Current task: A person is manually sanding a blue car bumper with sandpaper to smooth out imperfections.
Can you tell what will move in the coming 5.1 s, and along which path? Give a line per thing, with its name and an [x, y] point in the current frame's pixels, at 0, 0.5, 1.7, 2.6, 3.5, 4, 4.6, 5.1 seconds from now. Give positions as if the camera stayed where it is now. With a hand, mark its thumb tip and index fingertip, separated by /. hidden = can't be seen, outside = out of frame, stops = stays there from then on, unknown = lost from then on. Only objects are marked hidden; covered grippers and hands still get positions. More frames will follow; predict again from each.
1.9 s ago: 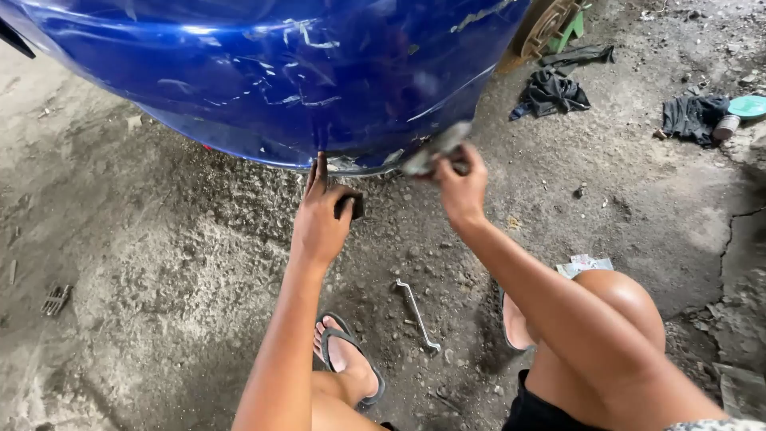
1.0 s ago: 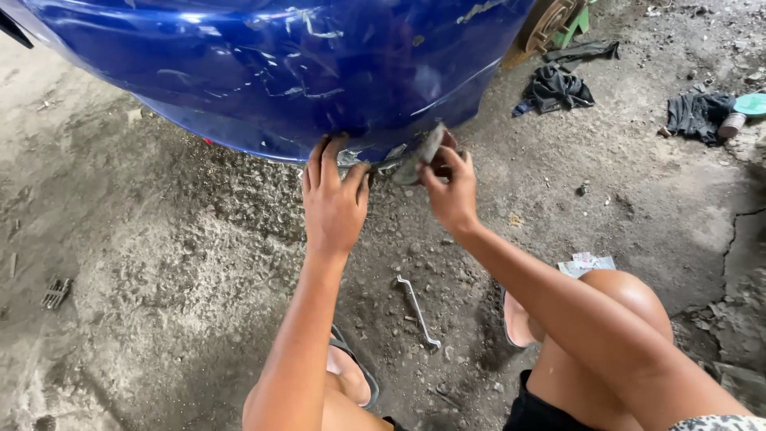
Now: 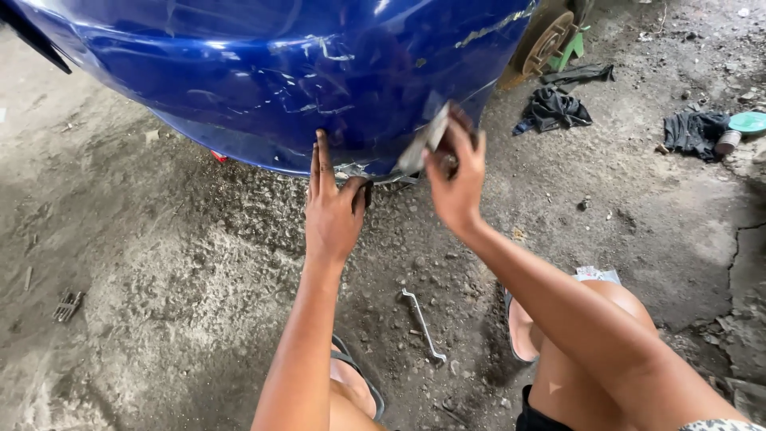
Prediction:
reddish-brown sandpaper sheet: [429, 138] [410, 138] [392, 164] [396, 150] [397, 161] [400, 130] [387, 132] [413, 82]
right hand: [430, 152]/[445, 121] [400, 162]/[403, 130] [421, 142]/[426, 111] [407, 175]/[393, 149] [400, 171]/[387, 157] [407, 143]/[388, 113] [395, 156]/[387, 126] [412, 104]/[420, 64]

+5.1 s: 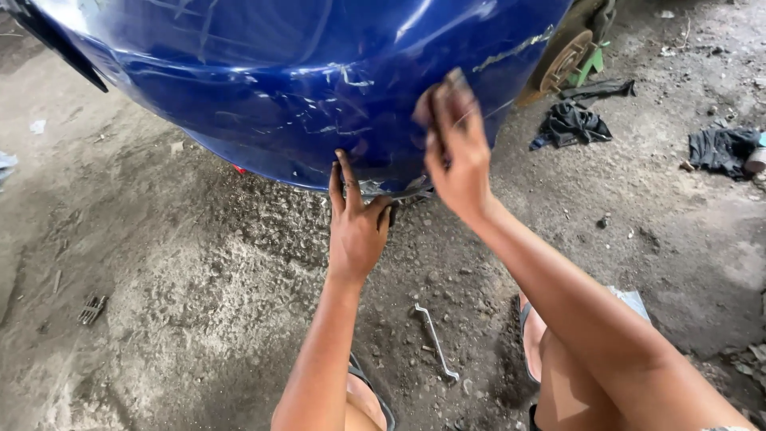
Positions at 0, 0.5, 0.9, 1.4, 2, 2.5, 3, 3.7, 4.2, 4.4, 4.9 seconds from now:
reddish-brown sandpaper sheet: [434, 107] [456, 99] [432, 118] [428, 186] [433, 199] [444, 196] [428, 214] [419, 244] [441, 211] [440, 234] [428, 229]
black flexible strip: [391, 215] [393, 217] [394, 216] [393, 206] [397, 216] [392, 220] [403, 217] [395, 208] [425, 259] [388, 195] [427, 189]
left hand: [392, 206]/[391, 206] [391, 207]/[391, 202] [391, 205]/[391, 201] [397, 195]/[381, 178] [398, 195]/[391, 191] [395, 192]/[403, 205] [415, 217]/[415, 200] [426, 206]/[405, 204] [411, 199]/[409, 193] [421, 200]/[409, 197] [394, 200]/[410, 195]
right hand: [432, 127]/[442, 91] [452, 120]/[458, 77] [428, 138]/[434, 102] [409, 232]/[411, 181] [439, 198]/[447, 185] [458, 192]/[476, 131] [430, 199]/[429, 188] [434, 246]/[431, 236] [444, 200]/[444, 181] [449, 227]/[443, 211] [436, 217]/[433, 207]

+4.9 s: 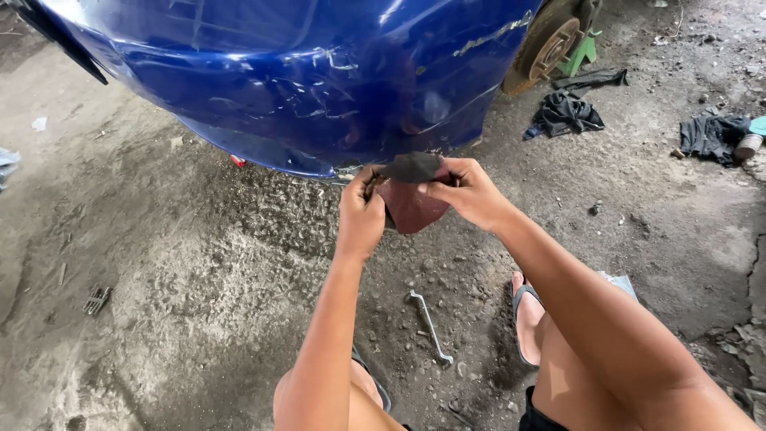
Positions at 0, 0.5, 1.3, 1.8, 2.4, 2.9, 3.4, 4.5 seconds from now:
reddish-brown sandpaper sheet: [413, 206] [409, 194] [402, 212] [418, 198] [424, 189] [454, 149] [457, 82] [418, 105]
black flexible strip: [410, 168] [410, 148] [408, 185] [420, 156] [422, 147] [442, 155] [465, 79] [425, 97]
left hand: [380, 180]/[395, 174] [381, 183]/[400, 170] [390, 183]/[394, 173] [409, 178]/[406, 161] [393, 165]/[403, 150] [427, 175]/[444, 161] [388, 166]/[375, 116] [374, 160]/[365, 114]
right hand: [420, 194]/[417, 185] [408, 181]/[410, 174] [415, 191]/[406, 183] [401, 209]/[413, 175] [411, 202]/[412, 162] [440, 167]/[431, 157] [452, 106]/[452, 68] [413, 121]/[410, 85]

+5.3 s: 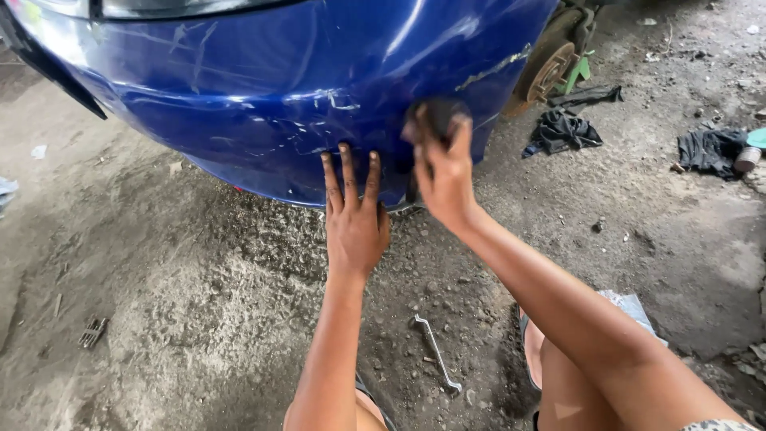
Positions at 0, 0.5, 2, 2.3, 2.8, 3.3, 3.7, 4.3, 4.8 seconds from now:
black flexible strip: [438, 119] [431, 126] [417, 130] [418, 131] [416, 134] [412, 134] [434, 123] [415, 133] [427, 127]
right hand: [422, 144]/[419, 112] [414, 150]/[410, 119] [406, 149]/[404, 119] [409, 146]/[407, 113] [405, 150]/[403, 120] [400, 153]/[395, 119] [422, 136]/[420, 106] [403, 153]/[397, 125] [419, 138]/[426, 102]

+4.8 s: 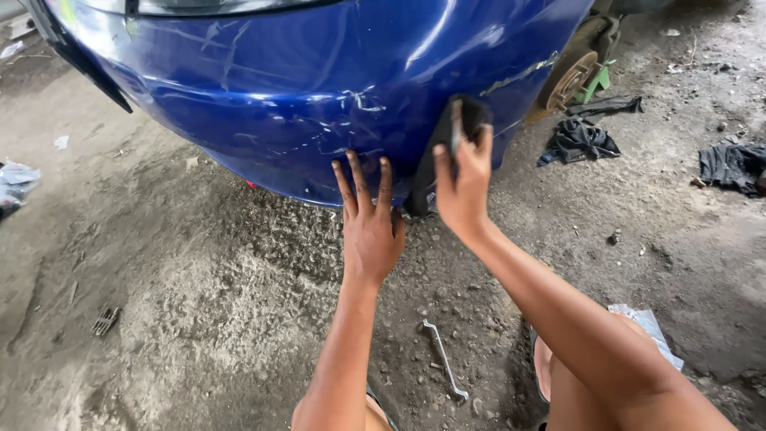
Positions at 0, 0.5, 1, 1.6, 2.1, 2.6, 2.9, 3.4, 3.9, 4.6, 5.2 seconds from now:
reddish-brown sandpaper sheet: hidden [509, 99] [532, 86] [510, 94] [528, 81] [550, 72] [552, 71] [533, 84] [521, 89] stops
black flexible strip: [450, 132] [489, 114] [499, 107] [494, 112] [495, 109] [511, 103] [511, 105] [497, 113] [485, 120] stops
left hand: [392, 211]/[387, 159] [397, 208]/[389, 158] [409, 190]/[407, 141] [442, 180]/[442, 123] [437, 180]/[439, 123] [426, 182]/[433, 131] [426, 183]/[431, 131] [426, 185]/[431, 136] [415, 189]/[411, 136] stops
right hand: [442, 143]/[450, 107] [487, 121]/[483, 101] [500, 109]/[491, 108] [493, 113]/[486, 94] [501, 107]/[496, 98] [520, 96]/[509, 96] [523, 92]/[512, 89] [502, 111]/[493, 101] [501, 111]/[490, 104] [490, 109]/[494, 98] [500, 108]/[497, 101]

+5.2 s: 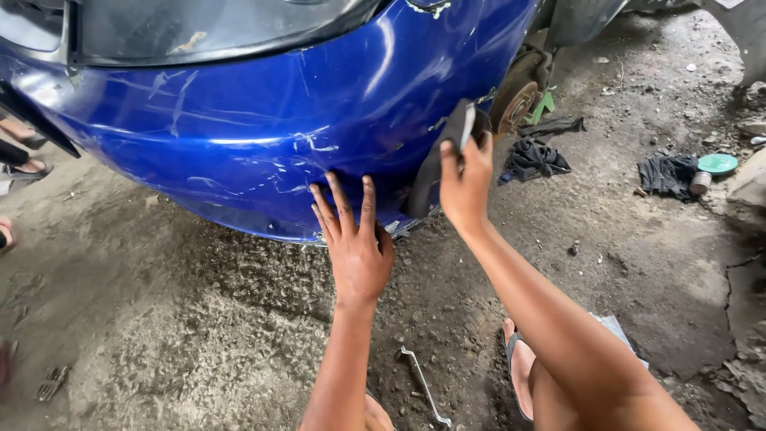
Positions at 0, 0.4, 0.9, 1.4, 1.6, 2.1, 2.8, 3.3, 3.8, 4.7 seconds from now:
reddish-brown sandpaper sheet: [468, 123] [439, 153] [432, 168] [423, 210] [450, 204] [429, 215] [443, 209] [437, 207] [435, 206] [443, 186]
black flexible strip: [438, 153] [425, 160] [420, 169] [406, 214] [412, 227] [404, 227] [415, 226] [399, 229] [405, 224] [421, 204]
left hand: [372, 223]/[369, 176] [371, 223]/[367, 175] [370, 225]/[367, 178] [369, 232]/[311, 199] [365, 239]/[306, 224] [370, 243]/[325, 228] [365, 252]/[327, 229] [366, 257]/[328, 230] [365, 255]/[329, 229] [370, 251]/[331, 225]
right hand: [449, 140]/[446, 133] [426, 164]/[430, 149] [422, 179]/[422, 168] [405, 224]/[400, 220] [428, 210]/[423, 212] [402, 229]/[402, 220] [418, 223]/[418, 215] [409, 216]/[403, 217] [406, 217]/[402, 214] [420, 201]/[417, 199]

